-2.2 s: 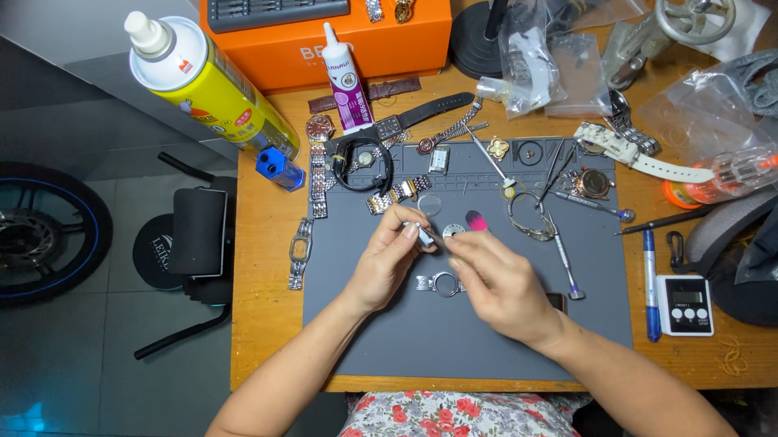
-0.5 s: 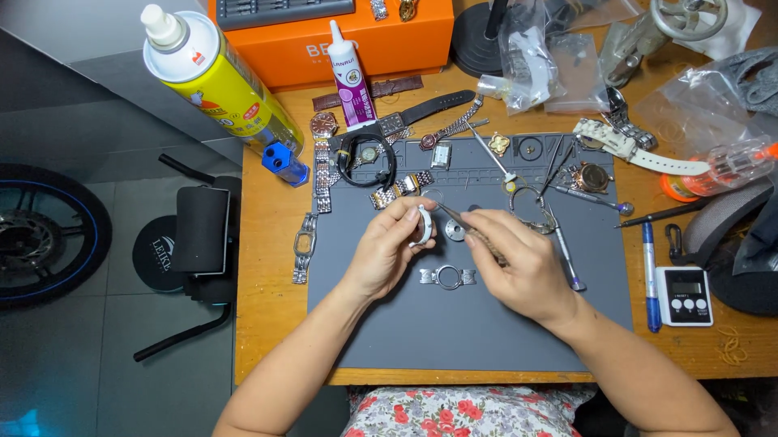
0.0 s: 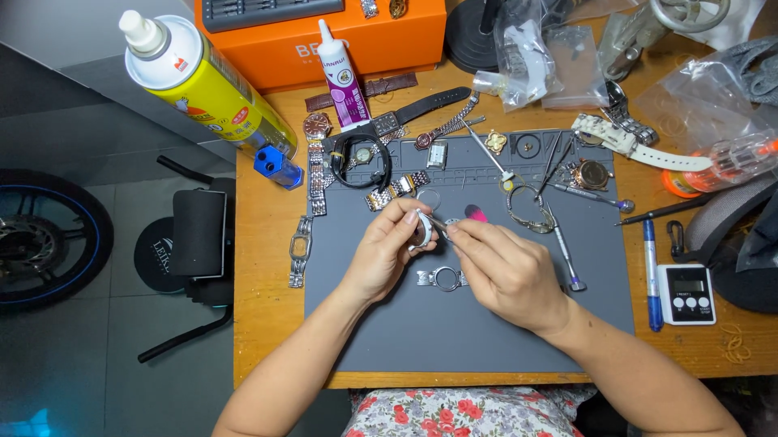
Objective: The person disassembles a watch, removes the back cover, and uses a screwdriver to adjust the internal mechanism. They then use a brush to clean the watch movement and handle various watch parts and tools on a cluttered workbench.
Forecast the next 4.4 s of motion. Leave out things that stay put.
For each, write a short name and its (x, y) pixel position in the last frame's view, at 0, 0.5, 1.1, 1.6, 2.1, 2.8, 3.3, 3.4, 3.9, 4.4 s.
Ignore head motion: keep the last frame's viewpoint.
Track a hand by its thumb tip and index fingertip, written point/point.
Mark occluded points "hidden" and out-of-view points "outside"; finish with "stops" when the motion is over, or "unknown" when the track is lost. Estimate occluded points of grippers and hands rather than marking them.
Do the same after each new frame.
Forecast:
white watch case with leopard-pattern dial: (422, 229) (422, 228) (422, 231) (422, 231) (387, 208) (447, 246) (413, 220) (402, 222) (423, 237) (423, 237)
pry knife with twine-wrapped handle: (445, 227) (444, 227) (457, 240) (474, 245) (483, 254) (477, 262) (475, 258) (477, 254) (451, 245) (451, 242)
left hand: (412, 211)/(428, 208) (414, 217)/(429, 207) (414, 225)/(431, 213) (414, 225)/(431, 213) (388, 205)/(380, 175) (454, 263)/(452, 225) (400, 208)/(407, 202) (393, 205)/(407, 199) (410, 222)/(431, 218) (410, 221)/(429, 216)
right hand: (457, 239)/(448, 234) (458, 241)/(447, 232) (460, 246)/(446, 234) (461, 244)/(450, 233) (470, 233)/(457, 222) (457, 237)/(444, 223) (465, 230)/(448, 222) (469, 227)/(451, 220) (462, 249)/(451, 243) (463, 248)/(453, 242)

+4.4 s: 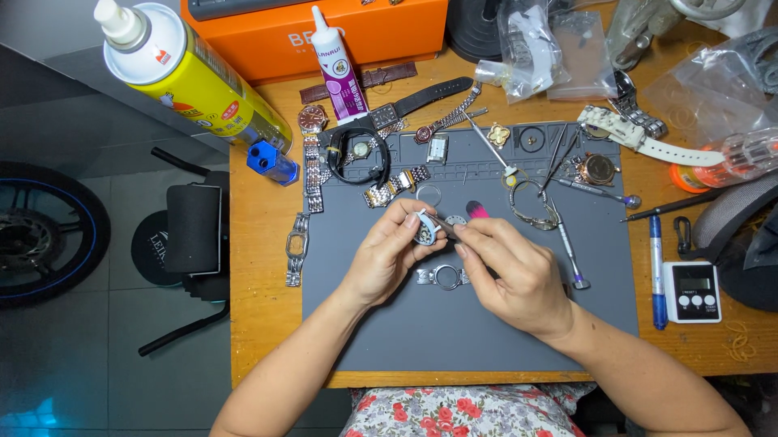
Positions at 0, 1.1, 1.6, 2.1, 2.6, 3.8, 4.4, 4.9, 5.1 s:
white watch case with leopard-pattern dial: (424, 229) (424, 233) (422, 236) (418, 199) (448, 132) (452, 151) (452, 158) (456, 159) (458, 154)
pry knife with twine-wrapped handle: (453, 235) (479, 262) (460, 246) (605, 196) (607, 224) stops
left hand: (411, 213)/(431, 208) (413, 219)/(430, 213) (414, 226)/(432, 219) (418, 206)/(422, 172) (448, 143)/(435, 108) (464, 176)/(433, 122) (469, 176)/(436, 127) (472, 175)/(441, 128) (470, 176)/(443, 125)
right hand: (465, 241)/(456, 235) (472, 234)/(452, 231) (470, 249)/(454, 238) (596, 215)/(606, 191) (488, 129)/(482, 120) (484, 151)/(478, 144) (481, 153)/(479, 158) stops

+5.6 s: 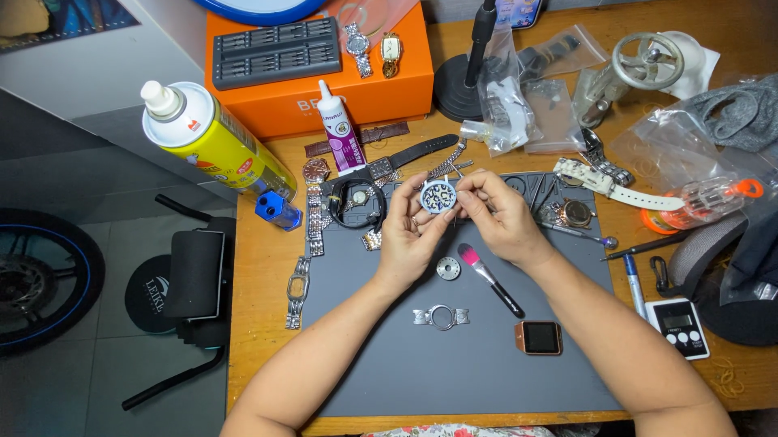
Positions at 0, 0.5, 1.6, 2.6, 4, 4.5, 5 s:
right hand: (463, 193)/(456, 191) (464, 191)/(459, 192) (514, 163)/(503, 162) (462, 186)/(457, 193) (468, 183)/(461, 190) stops

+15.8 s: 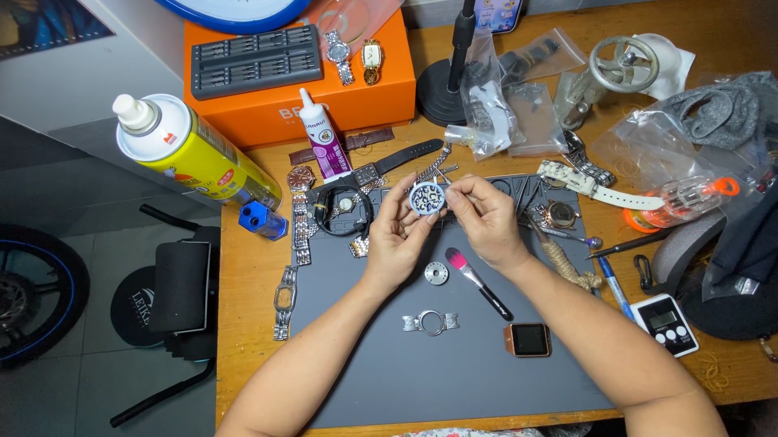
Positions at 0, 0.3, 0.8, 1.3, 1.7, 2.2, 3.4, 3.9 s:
gray cloth: (715, 115) (715, 115) (715, 115) (715, 115) (715, 115) (715, 115) (715, 115) (718, 97)
left hand: (435, 216)/(412, 171) (432, 215)/(407, 171) (434, 224)/(410, 178) (435, 222)/(412, 178) (433, 221)/(412, 178) (432, 218)/(408, 174) (435, 228)/(420, 186) (429, 231)/(426, 197)
right hand: (449, 191)/(444, 198) (454, 186)/(439, 186) (447, 192)/(430, 183) (447, 193)/(433, 184) (446, 190)/(432, 185) (442, 189)/(426, 183) outside (695, 116)/(705, 113)

